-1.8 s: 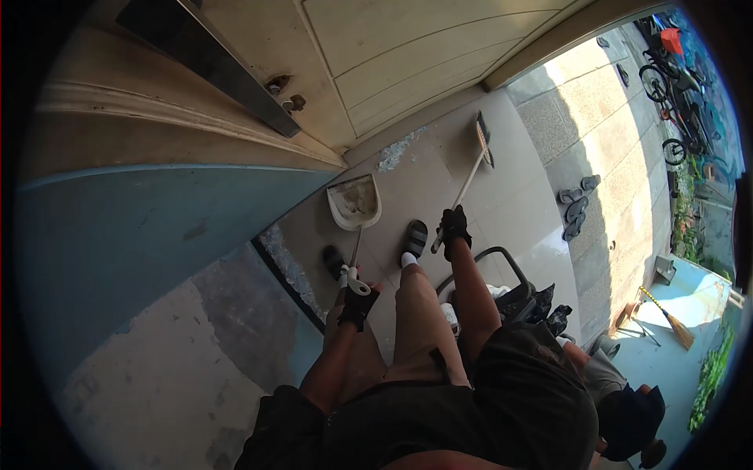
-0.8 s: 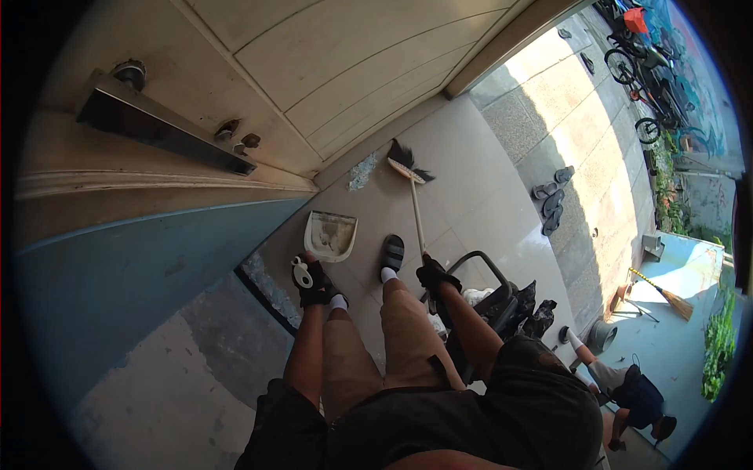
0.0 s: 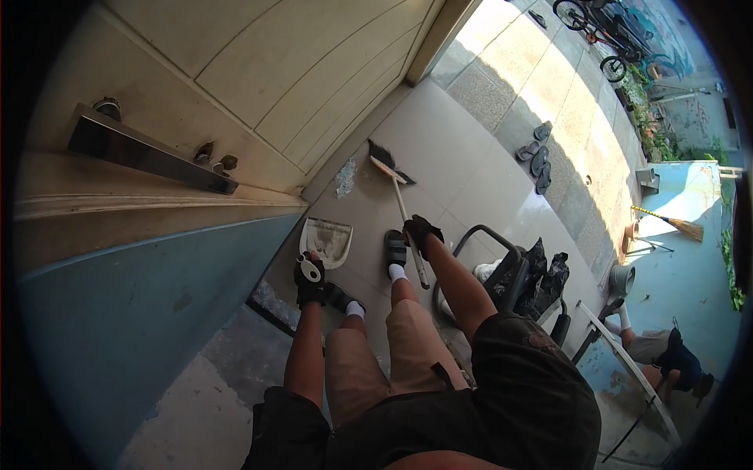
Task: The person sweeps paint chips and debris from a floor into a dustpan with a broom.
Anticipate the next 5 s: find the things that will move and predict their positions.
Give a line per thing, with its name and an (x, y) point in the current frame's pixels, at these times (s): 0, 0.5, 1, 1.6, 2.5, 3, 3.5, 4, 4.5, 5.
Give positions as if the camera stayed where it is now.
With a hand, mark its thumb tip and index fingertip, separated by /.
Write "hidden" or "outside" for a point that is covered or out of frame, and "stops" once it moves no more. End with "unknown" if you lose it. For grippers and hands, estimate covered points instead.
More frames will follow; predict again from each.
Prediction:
white broom with black bristles: (395, 184) (384, 199) (392, 187) (412, 185) (408, 184) (370, 208) (409, 190) (370, 208) (362, 205) (362, 202)
left hand: (313, 252)/(315, 260) (316, 251)/(315, 257) (312, 255)/(312, 260) (312, 258)/(313, 263) (316, 258)/(316, 263) (317, 254)/(316, 260) (316, 259)/(315, 267) (335, 253)/(332, 254) (343, 251)/(348, 239) (343, 250)/(349, 243)
right hand: (407, 227)/(403, 229) (408, 248)/(405, 240) (401, 230)/(401, 231) (409, 239)/(408, 237) (411, 268)/(413, 258) (399, 279)/(399, 269) (410, 265)/(413, 257) (379, 270)/(376, 268) (351, 265)/(351, 261) (370, 246)/(369, 242)

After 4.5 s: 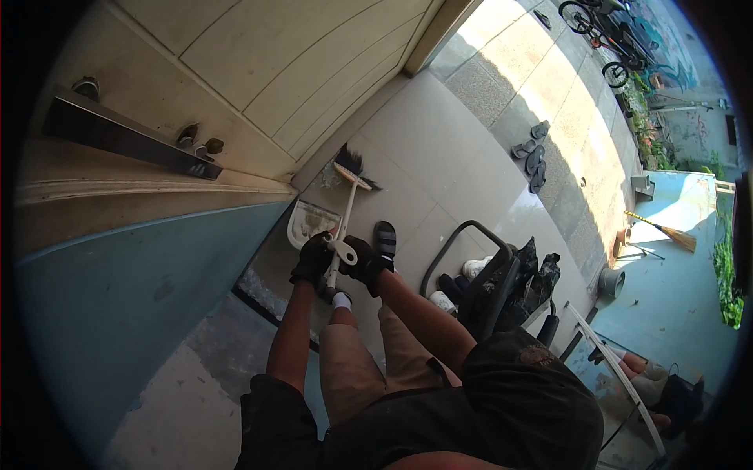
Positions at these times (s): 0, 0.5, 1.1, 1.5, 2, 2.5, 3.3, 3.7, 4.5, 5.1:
white broom with black bristles: (352, 195) (352, 192) (343, 197) (341, 198) (353, 195) (386, 166) (361, 201) (373, 177) (372, 186) (376, 170)
white long-handled dustpan: (313, 226) (316, 227) (313, 233) (312, 231) (316, 230) (316, 211) (321, 207) (320, 208) stops
left hand: (330, 242)/(336, 230) (331, 240)/(337, 233) (321, 246)/(329, 239) (322, 246)/(327, 237) (324, 249)/(320, 247) (315, 223)/(311, 218) (319, 219)/(315, 216) (310, 227)/(312, 227) (317, 233)/(315, 230) (313, 241)/(310, 238)
right hand: (337, 257)/(338, 252) (358, 238)/(357, 234) (450, 435)/(442, 436) (365, 271)/(354, 248) (355, 226)/(354, 231) (385, 216)/(384, 219) (414, 253)/(418, 255) (432, 243)/(427, 237) (418, 251)/(417, 251) (401, 228)/(400, 232)

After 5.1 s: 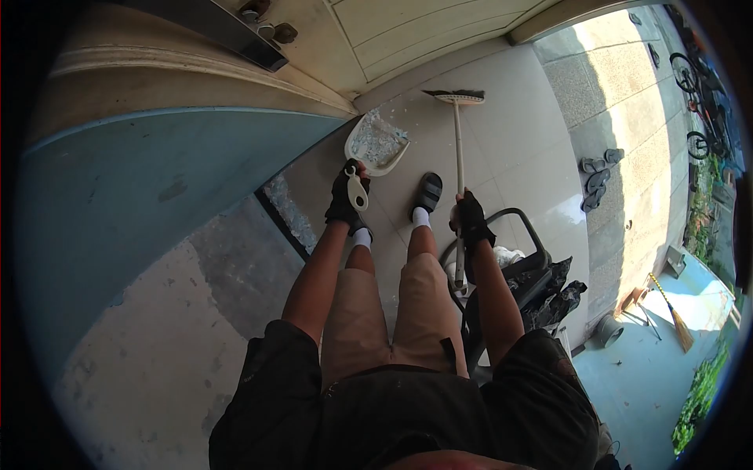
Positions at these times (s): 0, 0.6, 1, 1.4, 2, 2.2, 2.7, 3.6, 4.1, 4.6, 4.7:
white broom with black bristles: (458, 123) (410, 140) (418, 133) (396, 151) (389, 156) (405, 150) (390, 143) (445, 141) (415, 149) (389, 172) (375, 199)
white long-handled dustpan: (376, 143) (379, 143) (379, 142) (377, 145) (375, 145) (369, 147) (365, 149) (366, 154) (357, 156) (349, 165) (348, 164)
left hand: (363, 173)/(361, 169) (367, 170)/(366, 166) (369, 169)/(367, 165) (367, 171)/(366, 167) (366, 174)/(364, 170) (359, 173)/(356, 170) (358, 163)/(357, 160) (352, 186)/(352, 185) (335, 197)/(336, 196) (328, 199)/(329, 199) (328, 199)/(329, 200)
right hand: (460, 194)/(457, 197) (427, 220)/(431, 207) (432, 226)/(427, 227) (425, 238)/(425, 224) (421, 238)/(421, 231) (433, 239)/(432, 236) (406, 218)/(407, 228) (446, 219)/(447, 212) (459, 250)/(459, 237) (429, 243)/(426, 234) (430, 254)/(421, 249)

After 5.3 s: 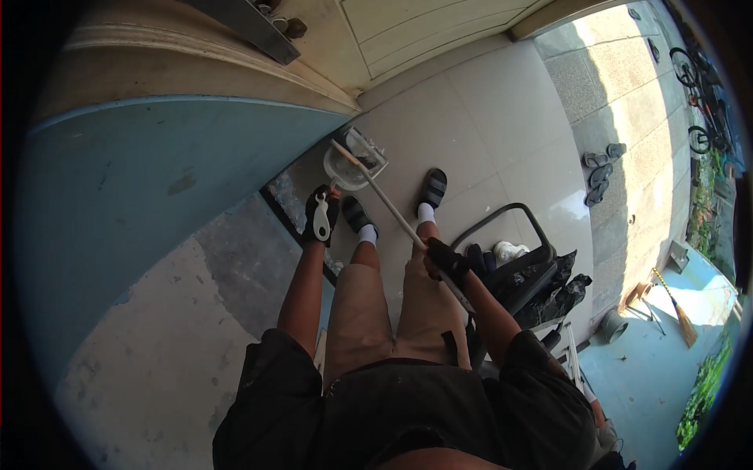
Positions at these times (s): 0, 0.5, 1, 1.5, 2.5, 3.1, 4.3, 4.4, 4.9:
white broom with black bristles: (376, 188) (379, 186) (381, 176) (490, 187) (657, 157) (681, 136) (703, 110) (707, 113) (716, 120)
white long-handled dustpan: (352, 162) (356, 162) (354, 166) (407, 183) (645, 120) (673, 98) (699, 73) (697, 71) hidden
left hand: (334, 197)/(336, 196) (336, 199)/(337, 196) (335, 197)/(338, 194) (335, 212)/(331, 196) (607, 64)/(601, 60) (656, 44)/(650, 42) unknown
right hand: (426, 246)/(424, 239) (421, 244)/(416, 245) (416, 239)/(416, 243) (494, 278)/(493, 264) (640, 220)/(636, 220) (668, 178)/(664, 178) (703, 138)/(701, 139) (707, 138)/(705, 139) (717, 139)/(715, 141)

